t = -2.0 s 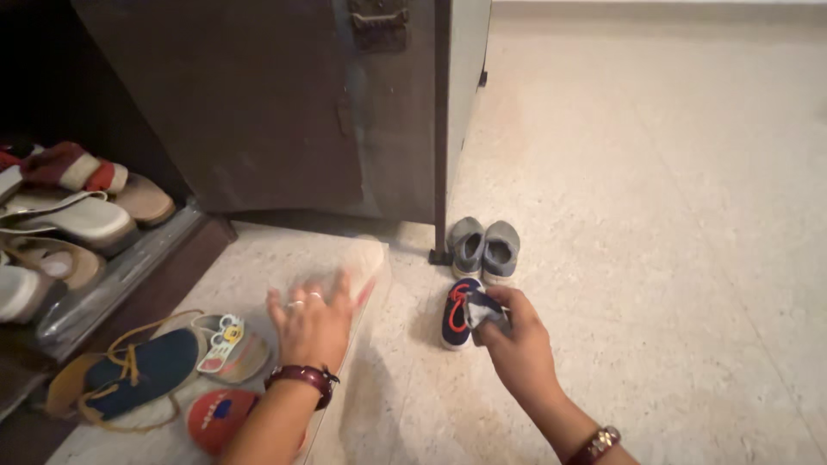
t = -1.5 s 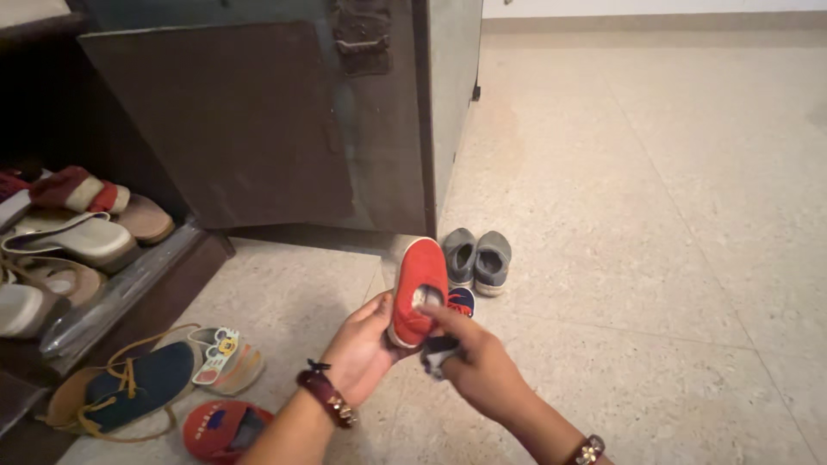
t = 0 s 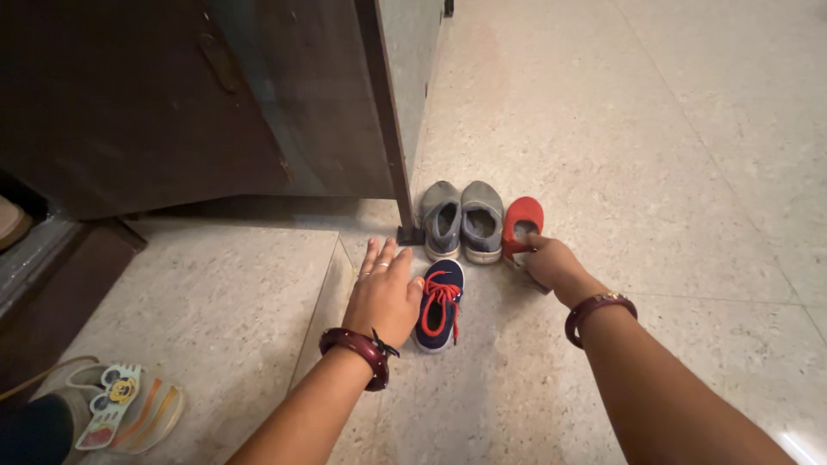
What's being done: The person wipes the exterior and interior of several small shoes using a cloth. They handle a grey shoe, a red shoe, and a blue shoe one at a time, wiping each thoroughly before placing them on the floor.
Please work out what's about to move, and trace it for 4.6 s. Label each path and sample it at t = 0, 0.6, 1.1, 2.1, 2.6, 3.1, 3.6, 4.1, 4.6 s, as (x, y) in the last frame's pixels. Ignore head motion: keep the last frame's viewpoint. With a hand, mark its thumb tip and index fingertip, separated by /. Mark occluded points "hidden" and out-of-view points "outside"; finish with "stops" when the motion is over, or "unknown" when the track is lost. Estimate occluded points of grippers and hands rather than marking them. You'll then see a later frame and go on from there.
small red slip-on shoe: outside outside outside outside outside outside (129, 235) (310, 320) (329, 334)
small grey wiping cloth: (523, 261) (523, 233) (291, 269) (81, 282) (121, 284) (153, 285) (299, 306) (346, 358) (392, 312)
left hand: (418, 280)/(405, 250) (358, 287)/(342, 252) (199, 291)/(160, 249) outside outside outside (119, 270)/(98, 217) (276, 372)/(303, 312) (311, 329)/(302, 285)
right hand: (522, 258)/(522, 241) (516, 242)/(533, 205) (297, 280)/(288, 224) (106, 293)/(72, 244) (137, 296)/(116, 244) (159, 302)/(153, 254) (313, 297)/(306, 275) (359, 314)/(341, 304) (362, 341)/(359, 280)

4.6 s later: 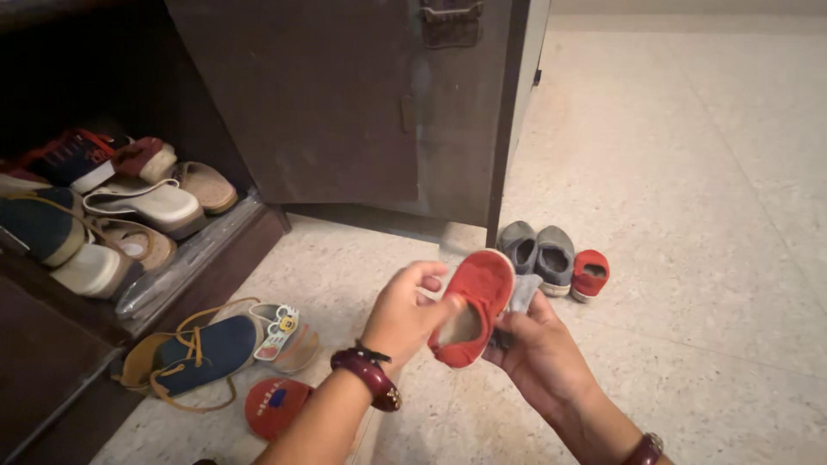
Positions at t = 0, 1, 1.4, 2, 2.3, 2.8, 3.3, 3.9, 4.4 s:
small red slip-on shoe: (472, 307) (401, 268) (358, 262) (341, 272) (343, 296) (391, 296) (451, 297) (452, 317) (470, 336)
small grey wiping cloth: (519, 300) (431, 255) (384, 265) (360, 280) (369, 307) (373, 326) (499, 306) (543, 296) (499, 313)
left hand: (453, 305)/(447, 273) (365, 279)/(372, 261) (341, 282)/(332, 266) (322, 275)/(317, 250) (316, 266)/(307, 245) (327, 267)/(315, 246) (408, 280)/(428, 291) (429, 289)/(454, 292) (449, 292)/(479, 315)
right hand: (498, 314)/(494, 275) (405, 301)/(406, 247) (363, 297)/(379, 252) (369, 300)/(361, 257) (386, 312)/(377, 286) (390, 320)/(369, 283) (475, 310)/(455, 294) (530, 303)/(519, 287) (510, 323)/(495, 288)

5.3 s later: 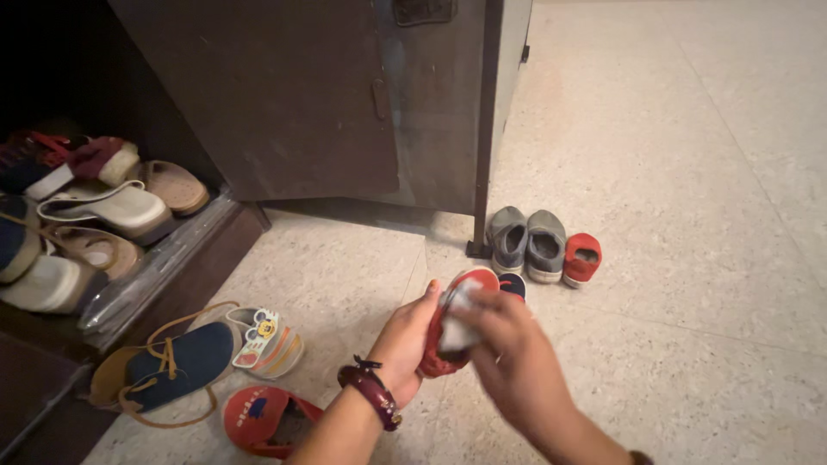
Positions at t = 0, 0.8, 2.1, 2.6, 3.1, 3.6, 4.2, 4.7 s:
small red slip-on shoe: (457, 320) (461, 316) (474, 334) (479, 348) (454, 337) (458, 328) (467, 321) (430, 295)
small grey wiping cloth: (459, 319) (508, 295) (514, 280) (492, 297) (472, 312) (486, 297) (502, 280) (456, 314)
left hand: (432, 283)/(464, 298) (438, 286)/(467, 300) (470, 326)/(451, 289) (477, 328)/(474, 298) (459, 328)/(456, 293) (468, 327)/(473, 294) (469, 337)/(479, 311) (413, 282)/(428, 285)
right hand: (478, 346)/(459, 310) (498, 309)/(506, 287) (505, 300)/(514, 261) (491, 315)/(488, 282) (482, 319)/(476, 298) (495, 324)/(476, 298) (511, 302)/(497, 271) (473, 339)/(461, 307)

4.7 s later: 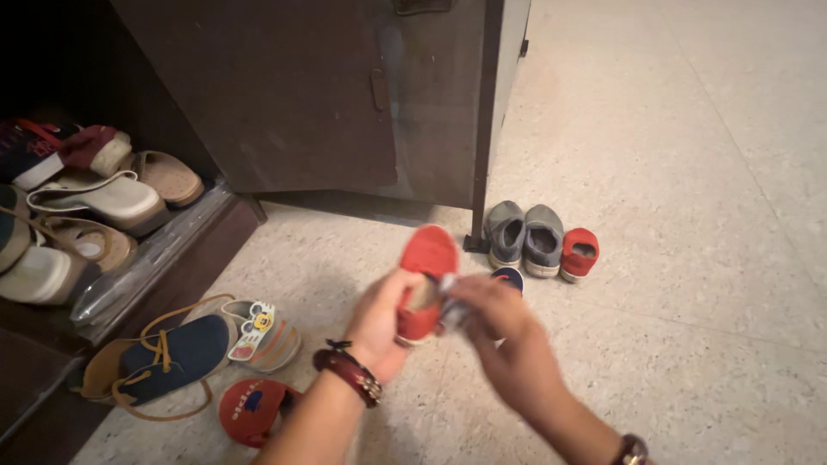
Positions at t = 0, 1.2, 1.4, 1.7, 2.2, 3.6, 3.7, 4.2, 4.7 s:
small red slip-on shoe: (425, 283) (420, 288) (409, 282) (443, 297) (399, 277) (453, 308) (448, 306) (451, 296) (466, 308)
small grey wiping cloth: (452, 302) (454, 311) (426, 323) (493, 279) (440, 311) (459, 293) (446, 306) (481, 281) (500, 291)
left hand: (408, 270)/(424, 273) (404, 282)/(428, 282) (400, 279)/(423, 275) (430, 291)/(449, 286) (384, 265)/(400, 265) (444, 286)/(445, 271) (436, 283)/(446, 270) (422, 276)/(453, 280) (454, 284)/(468, 272)
right hand: (469, 327)/(457, 294) (457, 320)/(455, 295) (446, 341)/(439, 315) (490, 292)/(491, 269) (448, 326)/(444, 298) (478, 320)/(459, 292) (464, 328)/(447, 307) (472, 309)/(478, 263) (490, 302)/(499, 274)

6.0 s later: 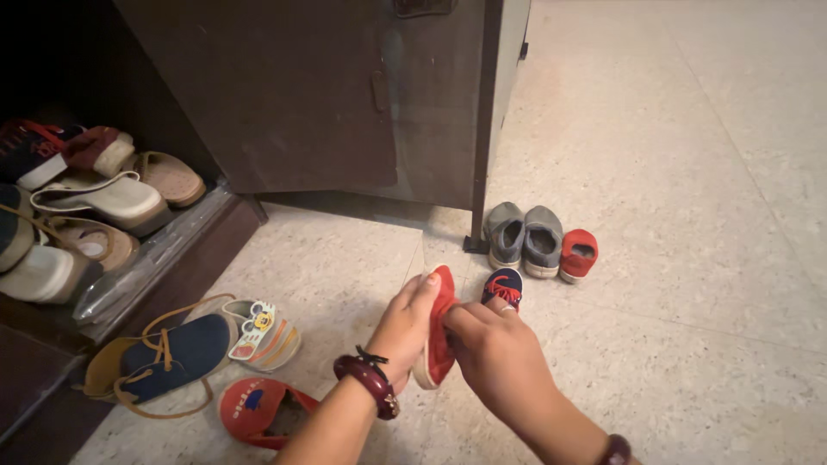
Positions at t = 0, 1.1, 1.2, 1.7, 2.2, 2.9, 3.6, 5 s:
small red slip-on shoe: (437, 327) (441, 308) (439, 308) (450, 296) (444, 316) (444, 304) (453, 327) (427, 303)
small grey wiping cloth: hidden (457, 336) (456, 341) (472, 319) (469, 323) (468, 352) (481, 278) (457, 316)
left hand: (431, 275)/(449, 276) (438, 269)/(443, 260) (431, 267)/(439, 258) (434, 271)/(448, 249) (430, 270)/(452, 281) (429, 263)/(439, 264) (450, 274)/(472, 274) (410, 261)/(437, 274)
right hand: (456, 336)/(453, 326) (450, 344)/(445, 333) (445, 356)/(436, 345) (472, 304)/(464, 299) (458, 337)/(450, 315) (464, 347)/(451, 348) (501, 301)/(483, 275) (469, 332)/(448, 312)

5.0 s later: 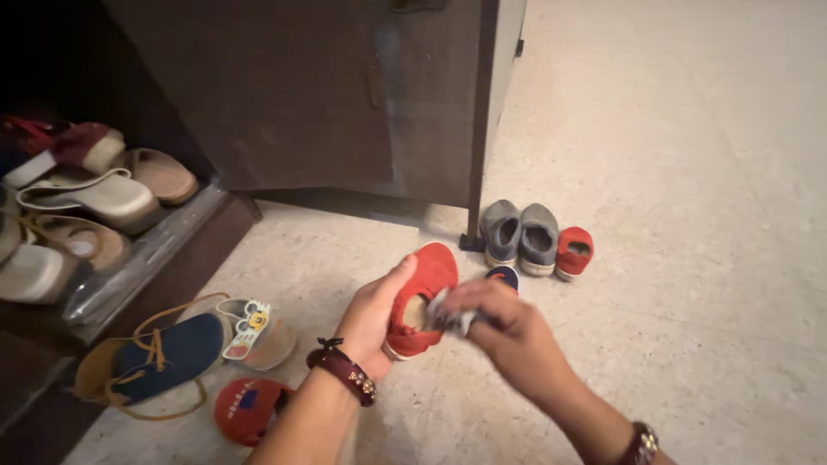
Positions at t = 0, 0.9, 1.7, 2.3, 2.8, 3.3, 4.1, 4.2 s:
small red slip-on shoe: (421, 301) (416, 293) (403, 279) (434, 308) (446, 312) (398, 292) (440, 266) (440, 266)
small grey wiping cloth: (452, 314) (439, 324) (417, 350) (472, 289) (486, 271) (426, 310) (494, 269) (460, 277)
left hand: (404, 258)/(432, 271) (410, 277)/(403, 244) (378, 259)/(395, 247) (420, 280)/(440, 262) (428, 284)/(451, 260) (376, 269)/(387, 250) (429, 272)/(406, 257) (435, 276)/(408, 260)
right hand: (464, 329)/(443, 309) (453, 338)/(435, 314) (437, 371)/(408, 353) (477, 302)/(465, 275) (502, 294)/(485, 260) (436, 358)/(419, 322) (497, 289)/(496, 253) (481, 304)/(469, 266)

